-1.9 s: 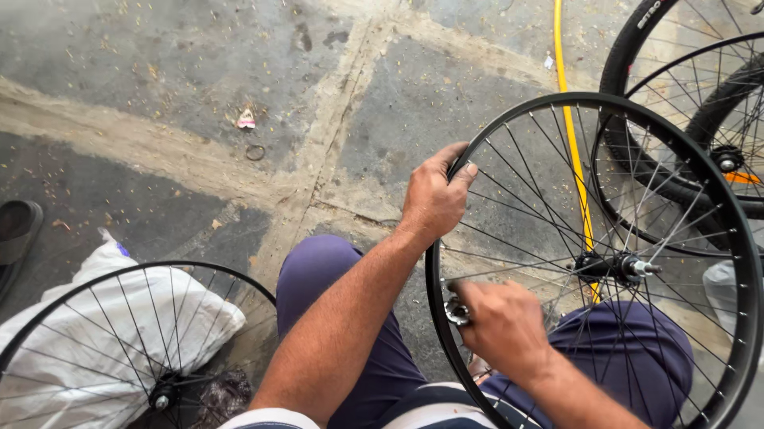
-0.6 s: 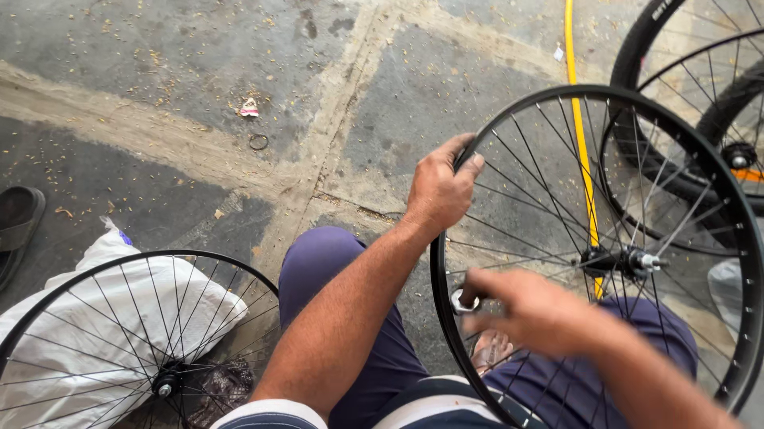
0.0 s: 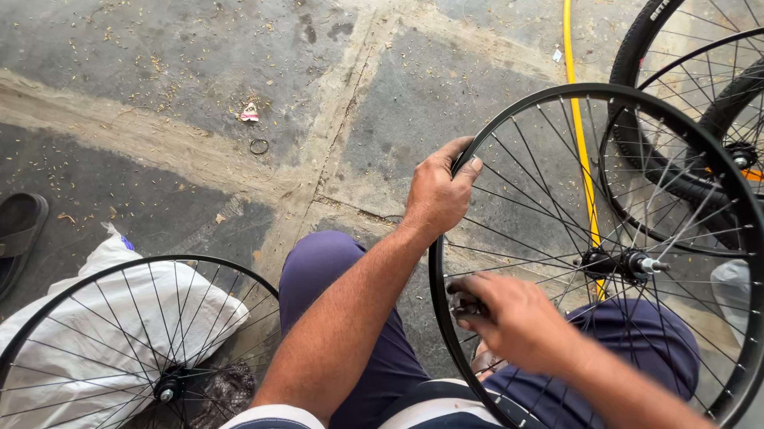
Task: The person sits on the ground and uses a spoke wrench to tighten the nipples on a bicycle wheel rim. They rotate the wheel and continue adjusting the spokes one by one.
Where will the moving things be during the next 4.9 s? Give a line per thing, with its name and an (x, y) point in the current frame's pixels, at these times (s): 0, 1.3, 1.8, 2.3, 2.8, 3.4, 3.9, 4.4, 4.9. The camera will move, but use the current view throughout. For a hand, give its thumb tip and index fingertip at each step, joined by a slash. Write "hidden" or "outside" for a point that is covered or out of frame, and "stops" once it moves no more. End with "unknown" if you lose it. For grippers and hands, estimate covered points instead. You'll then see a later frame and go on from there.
right hand: (462, 318)/(454, 280) (467, 319)/(461, 304) (464, 320)/(465, 294) (463, 317)/(459, 284) (458, 321)/(457, 279) (459, 319)/(458, 285) (470, 326)/(471, 301) (472, 324)/(458, 284) (468, 335)/(472, 316)

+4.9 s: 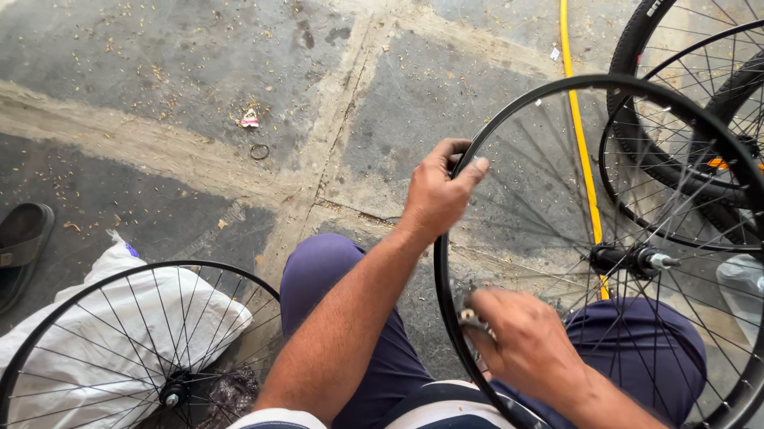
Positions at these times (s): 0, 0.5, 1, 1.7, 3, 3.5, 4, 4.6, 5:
round silver spoke wrench: (472, 317) (500, 317) (459, 308) (462, 305) (462, 305) (465, 307) (465, 306) (501, 357) (460, 318)
right hand: (470, 335)/(474, 316) (502, 340)/(503, 323) (469, 323)/(461, 300) (465, 326)/(462, 302) (461, 328)/(464, 299) (469, 324)/(476, 304) (470, 312)/(470, 292) (507, 382)/(501, 354) (464, 327)/(460, 309)

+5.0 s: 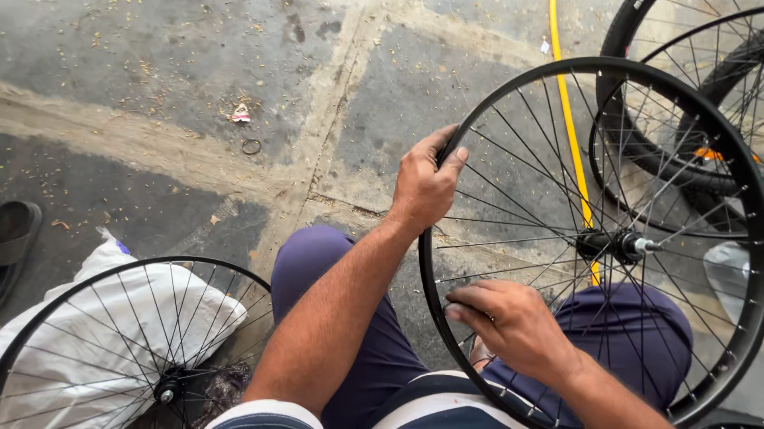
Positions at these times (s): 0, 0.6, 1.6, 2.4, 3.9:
round silver spoke wrench: (455, 307) (464, 314) stops
right hand: (459, 316)/(455, 298) (464, 327)/(462, 296) (470, 323)/(475, 311) (473, 331)/(473, 307) (470, 331)/(462, 300)

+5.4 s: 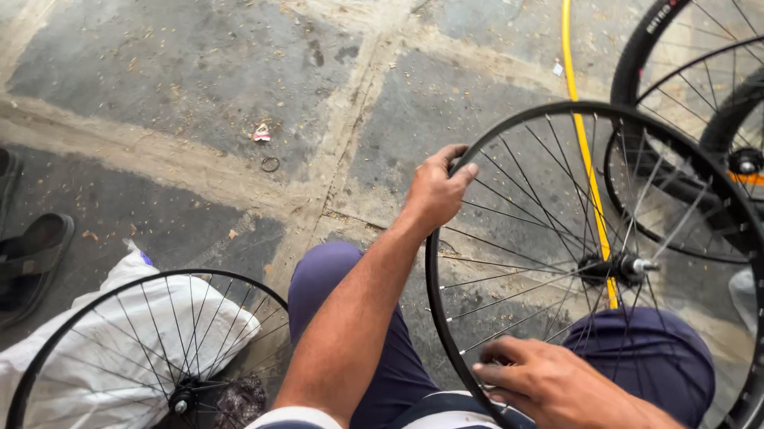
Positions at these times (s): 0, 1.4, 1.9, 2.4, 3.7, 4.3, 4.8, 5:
round silver spoke wrench: (492, 371) (458, 329) (453, 305) (467, 332) (460, 313) (470, 317) (500, 301) (491, 314)
left hand: (476, 165)/(464, 147) (472, 168)/(457, 171) (474, 167)/(459, 170) (475, 167)/(460, 170) (476, 168)/(462, 172) (471, 168)/(456, 174) (458, 176)/(442, 180) (465, 166)/(445, 170)
right hand: (493, 399)/(478, 372) (469, 340)/(461, 310) (464, 342)/(464, 323) (476, 348)/(467, 315) (467, 342)/(465, 329) (487, 353)/(469, 314) (496, 323)/(505, 301) (491, 334)/(497, 314)

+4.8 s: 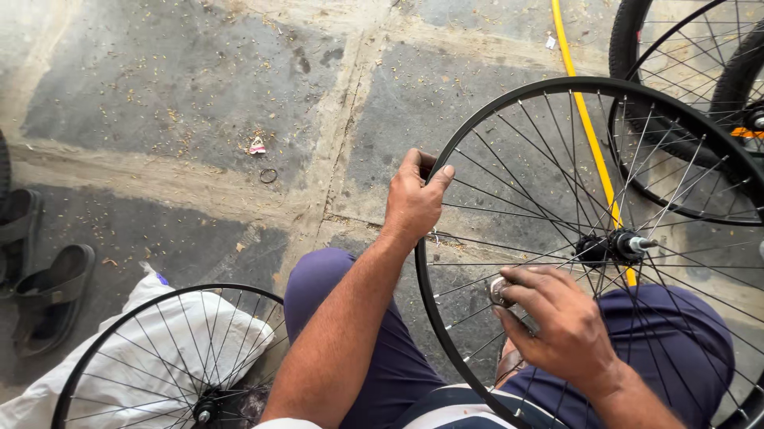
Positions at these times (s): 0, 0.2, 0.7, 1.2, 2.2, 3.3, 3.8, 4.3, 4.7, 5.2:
black spoked bicycle wheel without tire: (606, 248) (600, 250) (618, 242) (621, 241) (625, 246) stops
round silver spoke wrench: (501, 290) (494, 304) (490, 293) (468, 299) (473, 307) (473, 308) (472, 307) (469, 303) (478, 310) (470, 307)
left hand: (450, 167)/(436, 172) (457, 156)/(439, 162) (460, 163)/(455, 145) (469, 160)/(462, 143) (474, 162)/(466, 146) (470, 163)/(464, 149) (466, 167)/(459, 151) (467, 165)/(461, 149) stops
right hand: (500, 312)/(506, 290) (496, 324)/(499, 304) (494, 318)/(494, 296) (475, 308)/(467, 296) (481, 317)/(467, 280) (479, 326)/(464, 284) (472, 323)/(468, 287) (479, 320)/(469, 292) (476, 326)/(476, 297) (473, 324)/(463, 291)

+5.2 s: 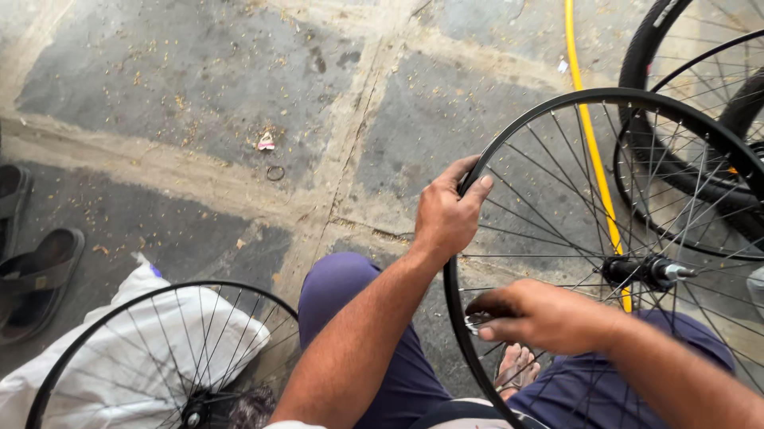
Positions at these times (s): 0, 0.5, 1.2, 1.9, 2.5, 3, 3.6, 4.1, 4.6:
round silver spoke wrench: (477, 322) (497, 376) (476, 327) (474, 331) (478, 333) (482, 330) (480, 336) (476, 320) (484, 335)
right hand: (481, 339)/(470, 305) (498, 388)/(494, 361) (481, 340)/(478, 322) (476, 339)/(472, 312) (485, 346)/(473, 309) (485, 358)/(487, 331) (489, 344)/(473, 307) (486, 357)/(481, 334) (482, 359)/(467, 328)

